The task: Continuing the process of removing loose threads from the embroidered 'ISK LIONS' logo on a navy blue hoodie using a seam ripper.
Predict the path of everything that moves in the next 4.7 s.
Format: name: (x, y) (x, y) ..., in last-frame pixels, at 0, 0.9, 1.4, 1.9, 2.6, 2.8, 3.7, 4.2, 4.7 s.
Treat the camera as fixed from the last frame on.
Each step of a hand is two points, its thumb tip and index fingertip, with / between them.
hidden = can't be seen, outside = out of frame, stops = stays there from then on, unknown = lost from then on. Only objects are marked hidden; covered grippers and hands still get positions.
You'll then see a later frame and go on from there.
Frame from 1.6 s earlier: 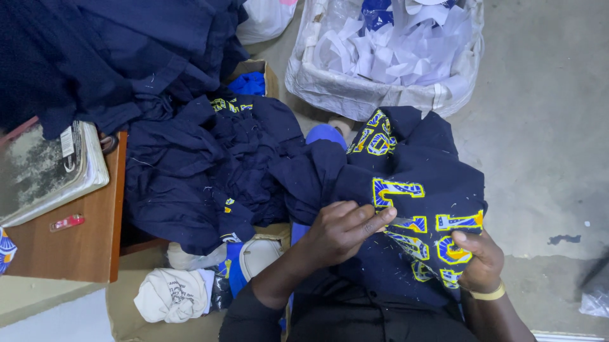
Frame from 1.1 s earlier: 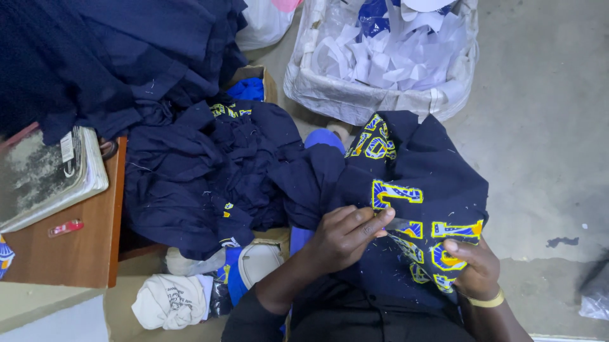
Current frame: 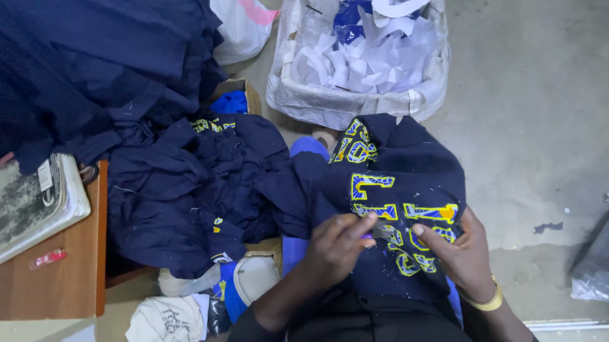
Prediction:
purple-handled thread snips: (375, 234) (390, 244) (399, 251) (403, 249) (400, 246) (401, 246) (404, 246) (401, 249) (406, 254)
left hand: (373, 239)/(373, 217) (387, 248)/(390, 226) (389, 255)/(400, 237) (391, 254)/(400, 236) (393, 251)/(399, 233) (392, 250)/(400, 234) (403, 255)/(396, 233) (404, 254)/(394, 231) (406, 260)/(399, 236)
right hand: (414, 229)/(421, 207) (437, 213)/(413, 201) (415, 216)/(402, 215) (420, 212)/(405, 206) (433, 206)/(406, 211) (431, 205)/(414, 221) (458, 212)/(443, 202) (449, 209)/(430, 202) (450, 216)/(446, 207)

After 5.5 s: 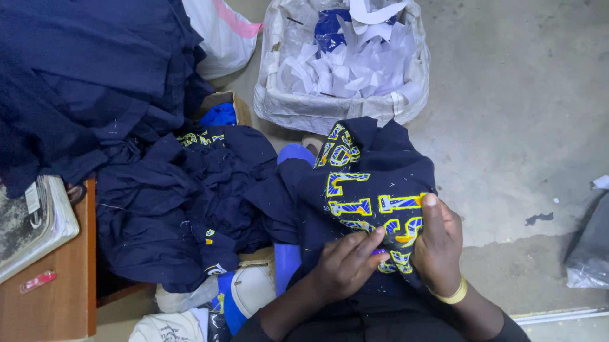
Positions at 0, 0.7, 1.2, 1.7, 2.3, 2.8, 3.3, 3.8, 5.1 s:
purple-handled thread snips: (385, 249) (384, 245) (383, 243) (383, 241) (378, 235) (395, 243) (361, 212) (360, 219) (375, 237)
left hand: (387, 256)/(381, 233) (381, 252)/(384, 232) (380, 251)/(382, 230) (378, 247)/(386, 228) (381, 245)/(386, 220) (387, 251)/(392, 233) (366, 220)/(363, 198) (365, 226)/(357, 205) (374, 242)/(374, 222)
right hand: (431, 195)/(404, 210) (423, 195)/(398, 209) (419, 193)/(397, 210) (419, 189)/(391, 207) (421, 187)/(390, 204) (405, 198)/(397, 192) (429, 209)/(417, 204) (427, 209)/(405, 196) (426, 228)/(406, 201)

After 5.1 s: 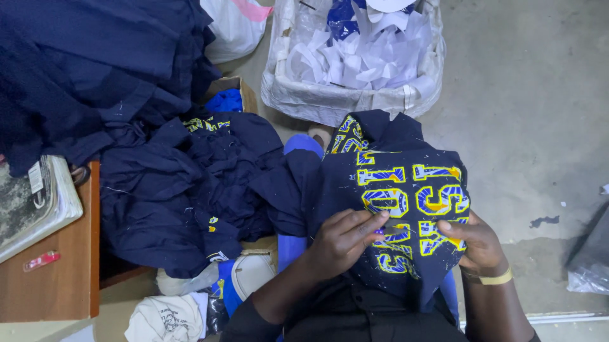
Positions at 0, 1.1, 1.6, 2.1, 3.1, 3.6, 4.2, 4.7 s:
purple-handled thread snips: (384, 230) (382, 251) (385, 248) (367, 241) (368, 242) (370, 241) (364, 238) (365, 237)
left hand: (382, 236)/(385, 216) (382, 256)/(374, 235) (382, 253)/(377, 234) (364, 242)/(363, 226) (366, 244)/(366, 227) (366, 246)/(368, 231) (362, 244)/(361, 225) (358, 241)/(366, 223)
right hand: (437, 224)/(416, 196) (444, 209)/(417, 195) (451, 213)/(425, 193) (451, 211)/(419, 198) (448, 215)/(419, 202) (453, 218)/(419, 205) (446, 217)/(415, 204) (447, 218)/(416, 205)

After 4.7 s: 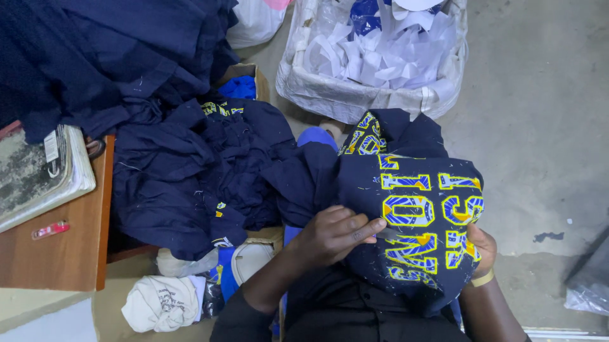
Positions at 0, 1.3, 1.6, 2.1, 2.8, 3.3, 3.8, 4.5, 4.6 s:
purple-handled thread snips: (383, 235) (386, 237) (391, 232) (390, 237) (396, 234) (398, 236) (395, 248) (387, 246) (391, 251)
navy ISK LIONS hoodie: (409, 209) (403, 208) (401, 206) (403, 198) stops
left hand: (375, 238)/(385, 221) (384, 242)/(391, 222) (380, 235)/(389, 220) (385, 242)/(389, 223) (390, 241)/(393, 227) (391, 241)/(397, 226) (395, 251)/(396, 232) (386, 251)/(386, 230) (387, 255)/(390, 235)
right hand: (464, 223)/(432, 208) (470, 225)/(434, 213) (464, 220)/(432, 209) (464, 258)/(442, 227) (461, 231)/(438, 210) (462, 230)/(442, 209) (459, 208)/(431, 192) (465, 210)/(434, 194) (465, 210)/(433, 195)

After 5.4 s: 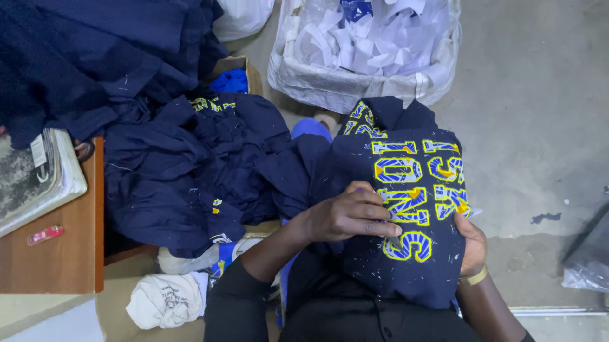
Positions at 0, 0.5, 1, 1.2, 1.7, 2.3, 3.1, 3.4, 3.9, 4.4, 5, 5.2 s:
purple-handled thread snips: (382, 250) (381, 249) (379, 255) (383, 258) (377, 253) (378, 257) (381, 252) (383, 246) hidden hidden hidden (152, 166)
navy ISK LIONS hoodie: (395, 199) (390, 196) (376, 197) (364, 201) (371, 207) (374, 211) (381, 211) (377, 217) (371, 213) (377, 209) (379, 174) (369, 177)
left hand: (379, 234)/(397, 232) (382, 259)/(376, 235) (383, 262)/(375, 237) (384, 265)/(379, 241) (378, 259)/(375, 237) (380, 265)/(381, 241) (379, 259)/(381, 239) (367, 241)/(384, 234) (365, 235)/(390, 238) (369, 231)/(391, 229) (284, 146)/(290, 137) (151, 168)/(137, 166)
right hand: (455, 211)/(421, 203) (449, 213)/(434, 197) (448, 210)/(428, 191) (444, 209)/(412, 195) (446, 215)/(421, 196) (444, 220)/(421, 198) (447, 222)/(429, 202) (442, 222)/(418, 204) (434, 225)/(408, 210) (442, 221)/(420, 210) (442, 185)/(463, 177) (455, 170)/(463, 163)

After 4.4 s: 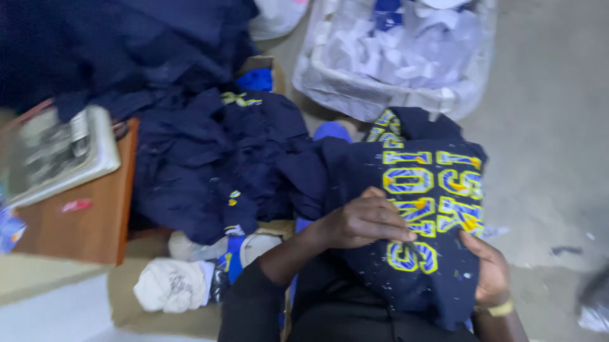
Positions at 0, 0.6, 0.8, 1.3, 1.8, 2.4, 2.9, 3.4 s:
purple-handled thread snips: hidden hidden (176, 152) (268, 228) (213, 188) (246, 193) (274, 197) (170, 260)
navy ISK LIONS hoodie: (409, 211) (403, 180) (391, 182) (304, 220) stops
navy hoodie with small chest emblem: (211, 171) (211, 171) (211, 171) (199, 185) (299, 177) (354, 170) (352, 179) (319, 208)
left hand: (390, 234)/(413, 235) (309, 143)/(316, 136) (176, 154)/(162, 150) (280, 209)/(295, 204) (214, 189)/(187, 179) (169, 153)/(150, 140) (280, 193)/(290, 178) (167, 232)/(182, 215)
right hand: (461, 234)/(438, 221) (461, 198)/(483, 193) (476, 185)/(484, 179) (344, 236)/(339, 215) (374, 148)/(360, 145) (463, 125)/(445, 115) (483, 154)/(493, 153) (416, 200)/(416, 193)

